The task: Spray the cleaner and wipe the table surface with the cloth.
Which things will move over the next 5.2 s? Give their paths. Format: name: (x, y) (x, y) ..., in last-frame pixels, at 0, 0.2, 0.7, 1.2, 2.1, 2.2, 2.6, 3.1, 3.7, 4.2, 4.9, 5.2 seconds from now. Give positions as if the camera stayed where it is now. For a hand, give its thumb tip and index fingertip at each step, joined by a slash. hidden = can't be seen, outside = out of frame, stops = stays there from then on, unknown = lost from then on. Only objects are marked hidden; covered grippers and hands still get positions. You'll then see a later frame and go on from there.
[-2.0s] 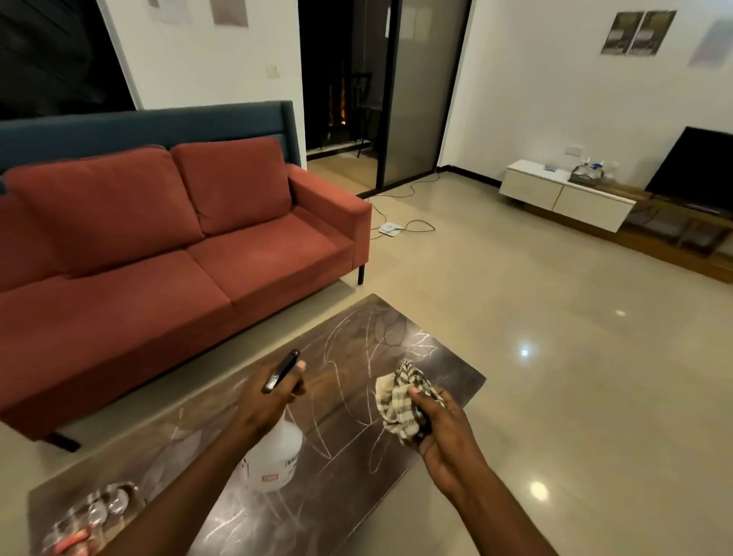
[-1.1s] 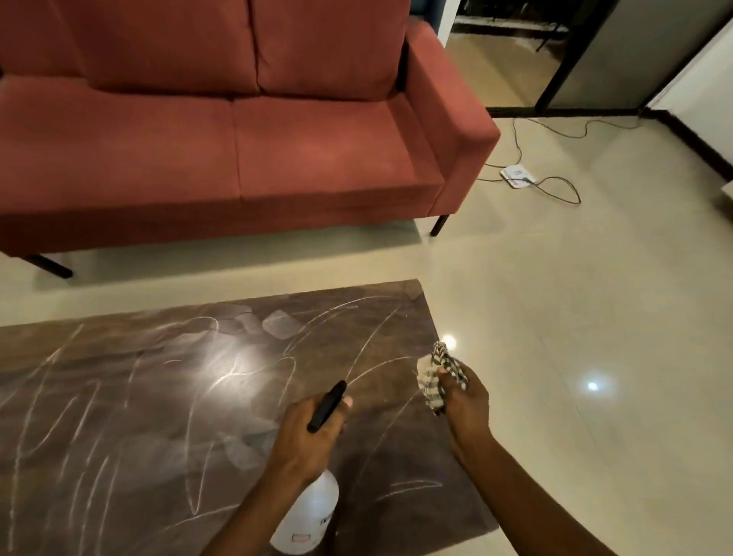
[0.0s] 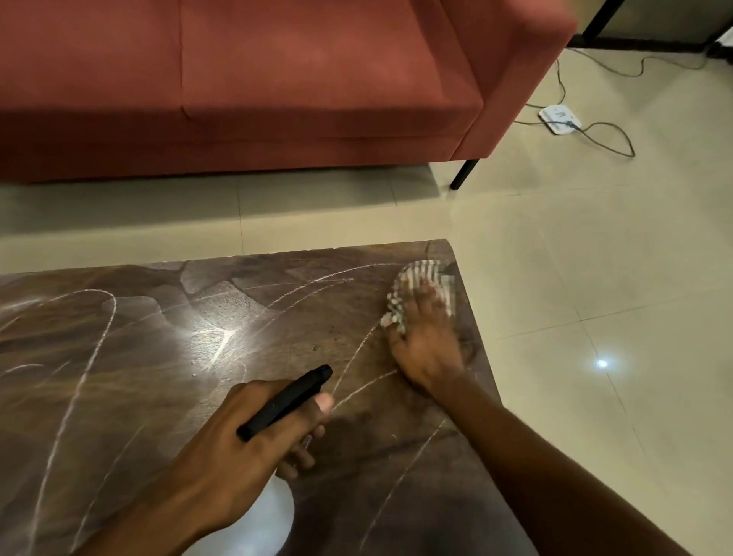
white spray bottle with black trigger: (252, 510) (252, 488) (237, 488) outside outside outside outside outside outside outside outside outside
checkered cloth: (419, 293) (316, 438) (302, 316) (427, 416) outside outside outside (525, 532) (501, 459) (475, 360) (475, 427) outside
left hand: (331, 396)/(327, 420) (333, 370)/(313, 403) (296, 363)/(296, 395) (317, 439)/(314, 472) outside outside outside outside (389, 547)/outside (344, 502)/(346, 538) (310, 524)/outside (322, 533)/outside
right hand: (390, 322)/(409, 281) (319, 495)/(289, 452) (310, 369)/(292, 324) (429, 466)/(411, 411) outside outside outside outside/(505, 506) (462, 499)/(470, 443) (453, 384)/(465, 341) (454, 476)/(461, 422) outside/(476, 536)

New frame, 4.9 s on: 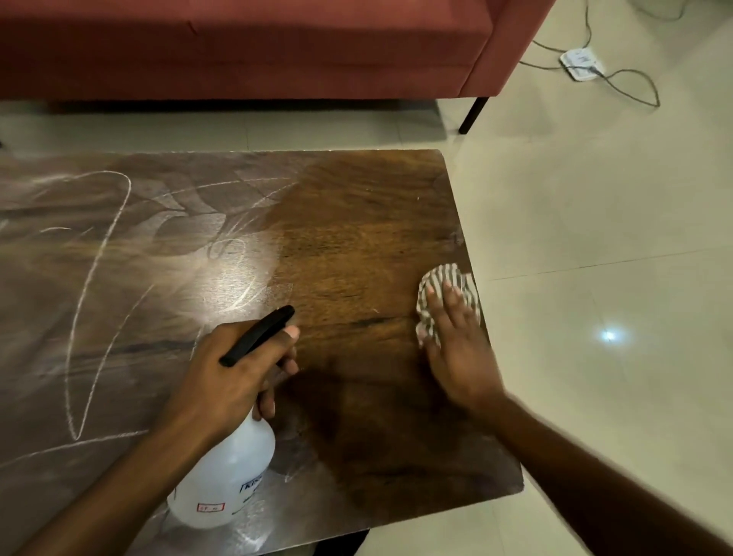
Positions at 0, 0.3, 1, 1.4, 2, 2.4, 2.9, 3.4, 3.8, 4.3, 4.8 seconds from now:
white spray bottle with black trigger: (229, 459) (234, 474) (111, 453) outside (71, 344) (50, 329) (38, 301) outside outside outside outside
checkered cloth: (447, 299) (456, 405) (357, 457) (285, 466) (368, 250) (337, 192) (166, 263) (250, 154) (232, 147) (190, 263) (289, 319)
left hand: (289, 327)/(294, 356) (298, 333)/(299, 365) (150, 301)/(163, 334) (60, 290)/(81, 321) (134, 215)/(137, 254) (112, 205)/(112, 244) (96, 179)/(100, 219) (61, 192)/(73, 231) (34, 190)/(59, 227) (23, 256)/(39, 297) (51, 387)/(48, 421)
right hand: (425, 339)/(435, 296) (434, 442)/(441, 389) (358, 488)/(342, 436) (259, 508)/(263, 459) (342, 267)/(363, 236) (309, 212)/(327, 181) (143, 329)/(115, 296) (213, 192)/(221, 152) (210, 176)/(216, 136) (193, 306)/(171, 261) (287, 352)/(289, 303)

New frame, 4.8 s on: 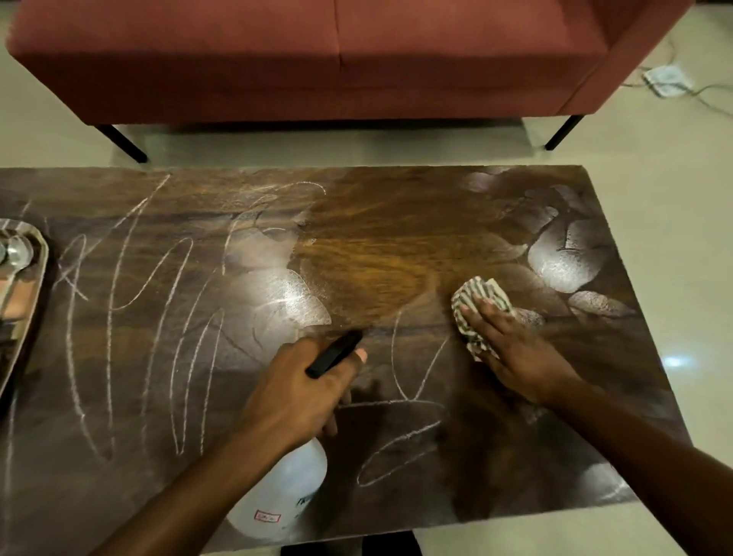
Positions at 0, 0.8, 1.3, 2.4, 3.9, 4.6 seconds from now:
white spray bottle with black trigger: (283, 479) outside outside outside outside (166, 363)
checkered cloth: (481, 313) (526, 325) (475, 403) (495, 362) (507, 430) (378, 244)
left hand: (359, 352)/(349, 380) (346, 463)/(334, 500) outside (213, 511)/(235, 504) (207, 401)/(216, 429) (192, 236)/(205, 264)
right hand: (482, 342)/(478, 299) (501, 348)/(510, 308) (464, 444)/(456, 394) (447, 372)/(467, 336) (469, 430)/(502, 405) (354, 274)/(363, 237)

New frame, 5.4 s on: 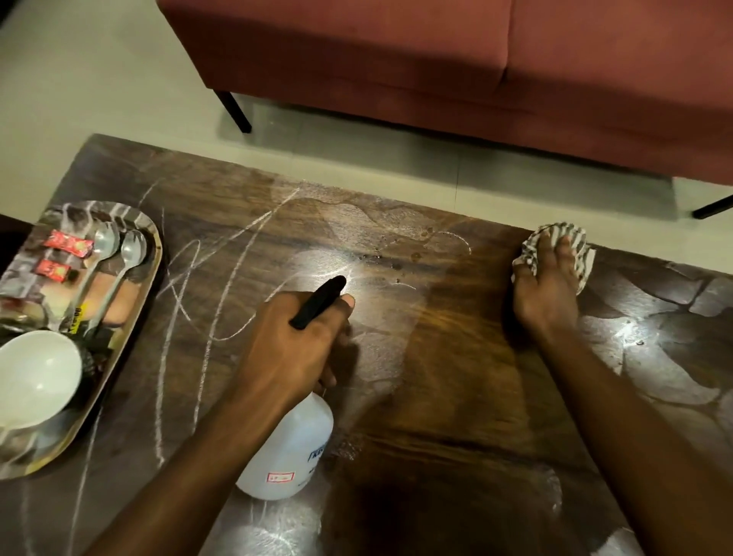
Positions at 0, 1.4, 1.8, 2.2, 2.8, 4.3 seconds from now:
white spray bottle with black trigger: (290, 438) (156, 434) (139, 414) (99, 452) (68, 471) outside
checkered cloth: (554, 256) (405, 223) (256, 322) (265, 197) (342, 185) (447, 475)
left hand: (345, 295)/(343, 332) (203, 278)/(212, 306) (189, 263)/(191, 313) (163, 293)/(170, 334) (138, 305)/(148, 343) outside
right hand: (508, 262)/(533, 233) (378, 250)/(392, 211) (260, 361)/(229, 320) (243, 251)/(239, 213) (330, 216)/(341, 177) (410, 499)/(440, 444)

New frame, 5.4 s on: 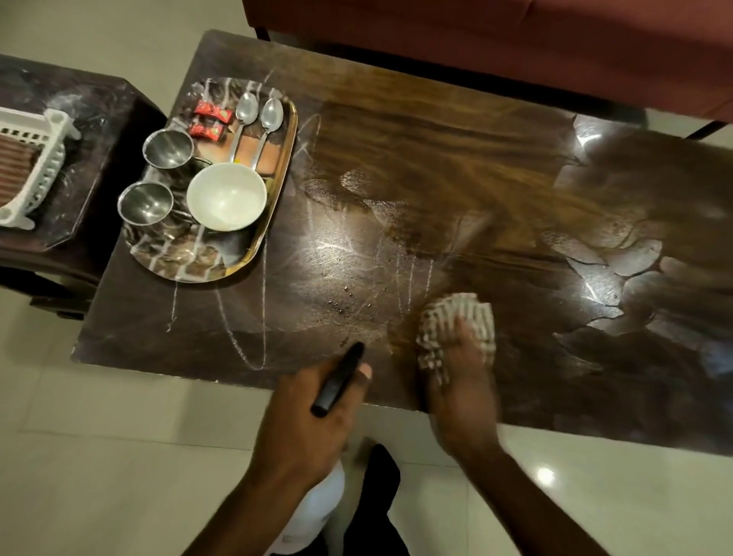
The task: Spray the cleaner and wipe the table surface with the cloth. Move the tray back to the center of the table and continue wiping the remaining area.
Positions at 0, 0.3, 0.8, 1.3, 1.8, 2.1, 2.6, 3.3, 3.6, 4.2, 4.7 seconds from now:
white spray bottle with black trigger: (312, 499) (297, 443) (294, 419) (266, 430) (257, 420) (259, 422) (249, 431) (170, 344) (159, 336) (148, 335) (148, 335)
checkered cloth: (456, 332) (416, 269) (334, 306) (343, 185) (474, 297) (431, 357) (623, 404) (331, 330) (329, 325) (324, 331) (324, 331)
left hand: (366, 357)/(360, 394) (339, 311)/(344, 339) (320, 285)/(324, 317) (279, 291)/(290, 319) (280, 279)/(287, 319) (288, 290)/(296, 328) (274, 308)/(287, 335) (130, 279)/(158, 284) (106, 285)/(140, 278) (38, 347)/(44, 284) (133, 275)/(139, 276)
right hand: (416, 375)/(421, 333) (415, 308)/(401, 267) (336, 367)/(317, 346) (329, 222)/(325, 183) (468, 338)/(469, 296) (400, 385)/(421, 340) (596, 415)/(615, 388) (310, 370)/(309, 317) (308, 367)/(309, 313) (288, 259)/(314, 261) (257, 73)/(261, 69)

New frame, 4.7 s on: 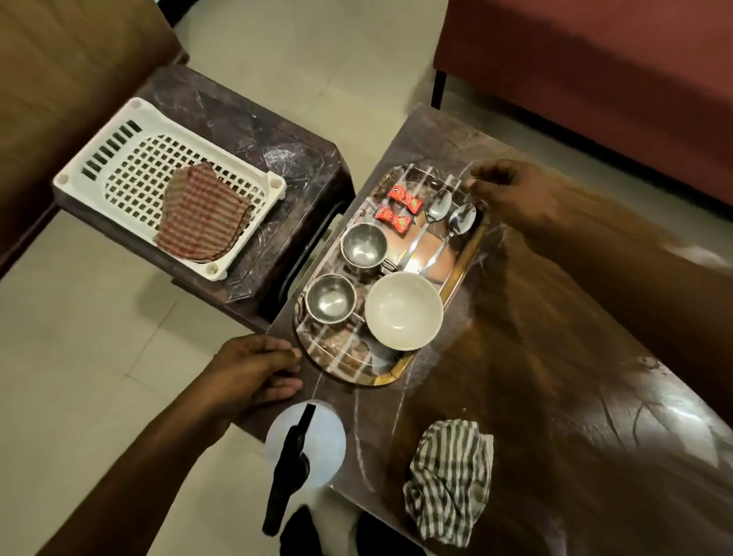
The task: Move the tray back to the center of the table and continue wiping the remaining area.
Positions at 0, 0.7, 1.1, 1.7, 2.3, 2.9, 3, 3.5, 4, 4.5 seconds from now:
patterned serving tray with bowl, cups, spoons and candies: (392, 273) (394, 273) (429, 255) hidden hidden outside outside outside outside (727, 456)
left hand: (294, 358)/(295, 354) (313, 352)/(315, 354) (296, 309)/(305, 299) unknown
right hand: (471, 185)/(472, 175) (460, 186)/(459, 181) (551, 181)/(556, 172) unknown

